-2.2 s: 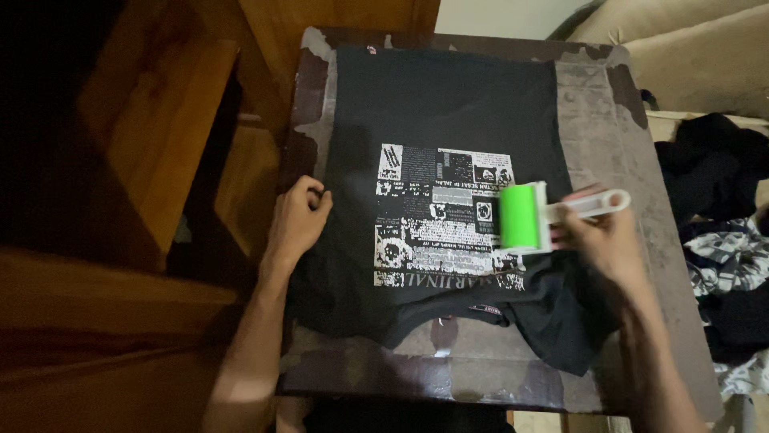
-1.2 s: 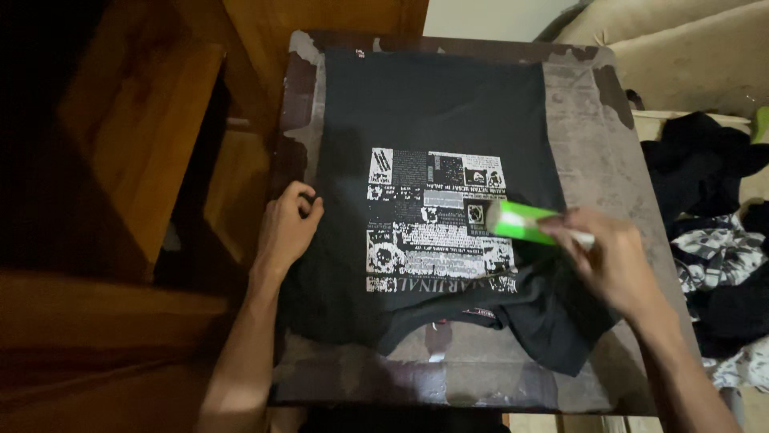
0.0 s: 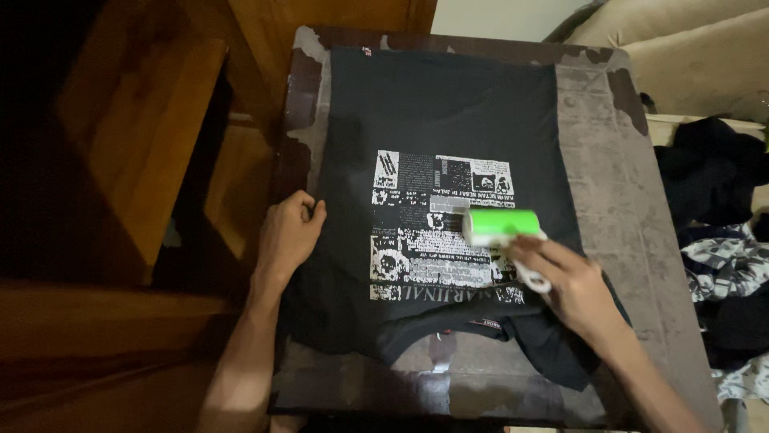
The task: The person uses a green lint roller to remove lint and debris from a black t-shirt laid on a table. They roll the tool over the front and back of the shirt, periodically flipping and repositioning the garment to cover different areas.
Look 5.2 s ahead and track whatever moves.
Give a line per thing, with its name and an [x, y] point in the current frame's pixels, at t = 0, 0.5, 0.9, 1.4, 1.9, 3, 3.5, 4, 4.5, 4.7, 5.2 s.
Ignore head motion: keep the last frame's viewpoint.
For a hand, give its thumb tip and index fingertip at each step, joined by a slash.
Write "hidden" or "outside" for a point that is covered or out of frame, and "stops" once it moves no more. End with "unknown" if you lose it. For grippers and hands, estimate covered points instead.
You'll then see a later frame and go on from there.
green lint roller with white handle: [505, 232] [488, 132] [504, 248] [492, 184] [419, 171] [438, 175] [469, 175] [405, 178] [559, 195] [461, 194] [450, 199]
right hand: [529, 273]/[513, 249] [506, 159]/[490, 139] [525, 285]/[514, 265] [527, 174]/[525, 171] [450, 158]/[445, 155] [470, 164]/[466, 159] [503, 170]/[503, 164] [430, 163]/[430, 161] [606, 185]/[600, 179] [494, 182]/[492, 180] [483, 193]/[481, 189]

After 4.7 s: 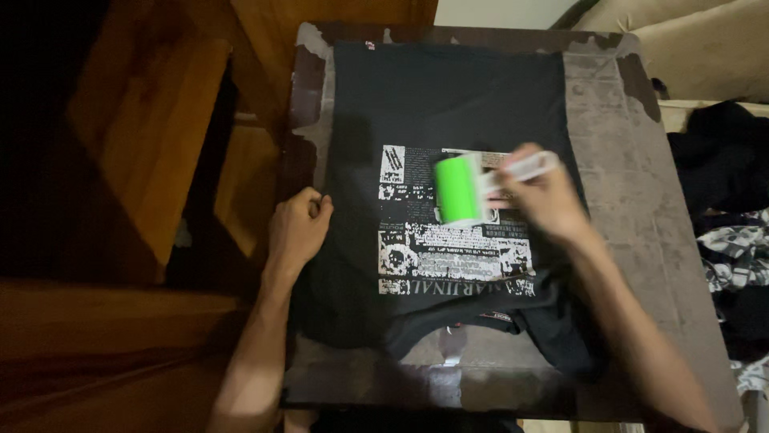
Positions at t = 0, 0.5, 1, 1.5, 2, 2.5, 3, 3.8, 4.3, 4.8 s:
green lint roller with white handle: [467, 188] [456, 194] [511, 194] [381, 207] [570, 209] [360, 238] [563, 224] [465, 172] [469, 233] [442, 134]
left hand: [329, 200]/[325, 211] [321, 196]/[319, 211] [324, 194]/[322, 205] [322, 195]/[323, 206] [323, 192]/[323, 206] [320, 195]/[320, 208] [322, 192]/[321, 209] [330, 199]/[324, 212] [329, 203]/[324, 213] [343, 217]/[325, 214]
right hand: [500, 175]/[499, 173] [489, 186]/[488, 182] [552, 187]/[549, 181] [408, 196]/[405, 192] [612, 200]/[607, 196] [387, 231]/[385, 225] [597, 219]/[596, 208] [492, 221]/[464, 187] [485, 280]/[484, 267] [469, 172]/[444, 151]

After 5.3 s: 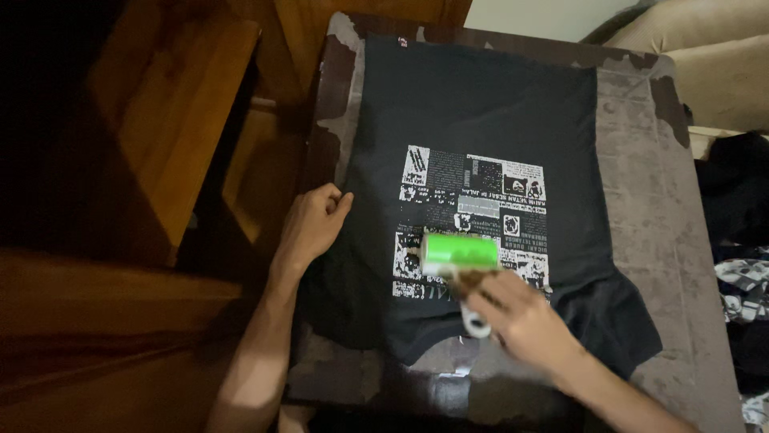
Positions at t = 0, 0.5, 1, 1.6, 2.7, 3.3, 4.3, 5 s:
green lint roller with white handle: [460, 257] [443, 129] [430, 241] [412, 131] [397, 216] [529, 232] [661, 211] [682, 219]
left hand: [348, 197]/[342, 213] [351, 199]/[345, 215] [349, 196]/[345, 212] [349, 195]/[343, 212] [345, 191]/[334, 214] [344, 191]/[337, 211] [352, 197]/[340, 210] [355, 196]/[343, 190]
right hand: [484, 301]/[466, 286] [471, 166]/[447, 143] [461, 291]/[433, 270] [430, 175]/[412, 159] [416, 255]/[395, 243] [545, 192]/[537, 185] [627, 172]/[639, 163] [584, 146]/[601, 154]

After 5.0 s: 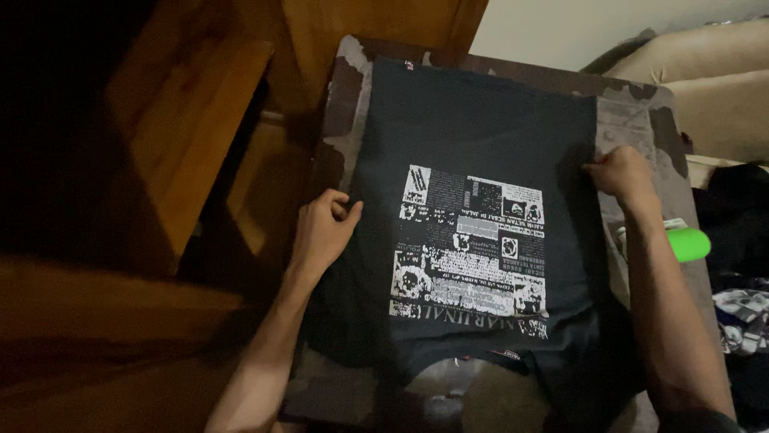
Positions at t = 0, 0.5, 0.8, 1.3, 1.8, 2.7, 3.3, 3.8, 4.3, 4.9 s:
black t-shirt with white print: [472, 226] [512, 205] [524, 196] [525, 196] [529, 198] [525, 201] [522, 200] [523, 186] [533, 186] [539, 188]
left hand: [359, 207]/[347, 201] [403, 170]/[396, 168] [418, 158]/[406, 153] [414, 197]/[402, 185] [394, 186]/[376, 174] [367, 177]/[347, 199] [367, 206]/[342, 214] [374, 183]/[355, 191] [370, 184]/[354, 173] [417, 158]/[394, 162]
right hand: [587, 166]/[604, 174] [645, 144]/[653, 146] [617, 138]/[637, 127] [413, 186]/[401, 174] [418, 180]/[424, 163] [410, 292]/[394, 274] [472, 145]/[506, 137] [505, 126]/[517, 126] [454, 286]/[456, 257] [523, 197]/[524, 193]

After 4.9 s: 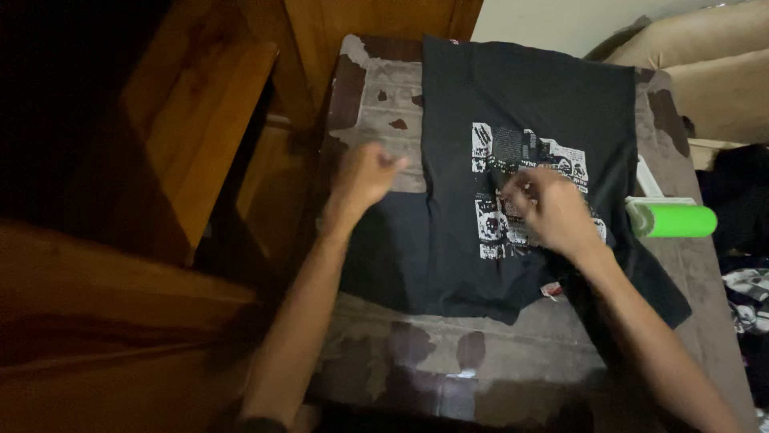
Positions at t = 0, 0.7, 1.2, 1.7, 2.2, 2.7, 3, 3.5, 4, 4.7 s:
green lint roller with white handle: [669, 215] [669, 215] [669, 215] [732, 209] [527, 178] [527, 286] [549, 250] [499, 220] [468, 239] [469, 229]
black t-shirt with white print: [527, 184] [528, 186] [528, 186] [558, 191] [547, 197] [546, 204] [543, 208] [545, 201] [536, 202] [530, 197]
left hand: [407, 160]/[385, 165] [431, 164]/[424, 161] [434, 163]/[426, 162] [444, 173]/[432, 172] [408, 199]/[395, 195] [390, 226]/[378, 219] [394, 228]/[371, 228] [379, 228]/[364, 218] [358, 238]/[346, 237] [434, 314]/[420, 301]
right hand: [513, 194]/[513, 189] [632, 150]/[658, 152] [635, 163]/[651, 173] [681, 157]/[692, 165] [464, 190]/[478, 172] [500, 326]/[497, 324] [507, 276]/[508, 273] [503, 256]/[508, 234] [504, 282]/[480, 264] [501, 283]/[472, 254]

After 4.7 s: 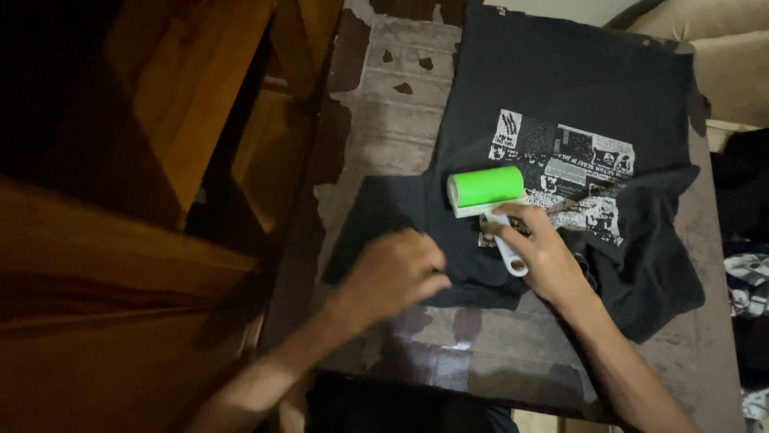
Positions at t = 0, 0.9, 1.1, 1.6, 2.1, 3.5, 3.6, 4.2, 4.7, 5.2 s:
green lint roller with white handle: [488, 200] [516, 175] [516, 177] [510, 180] [513, 187] [483, 116] stops
black t-shirt with white print: [554, 171] [561, 173] [565, 173] [562, 173] [561, 172] [534, 147] [536, 147] [534, 157] [559, 161] [564, 153]
left hand: [444, 285]/[430, 271] [502, 328]/[513, 320] [510, 325]/[515, 313] [409, 183]/[399, 179] [403, 182]/[386, 181] [367, 117]/[344, 112] [362, 117]/[338, 114] [340, 151]/[330, 153] [352, 144]/[344, 148] [361, 159]/[342, 158]
right hand: [513, 259]/[486, 227] [531, 230]/[510, 201] [543, 248]/[509, 206] [537, 237]/[504, 207] [537, 251]/[509, 208] [457, 37]/[470, 33] [464, 32]/[479, 28] [645, 178]/[672, 190] [667, 169]/[701, 174] [516, 255]/[505, 233]

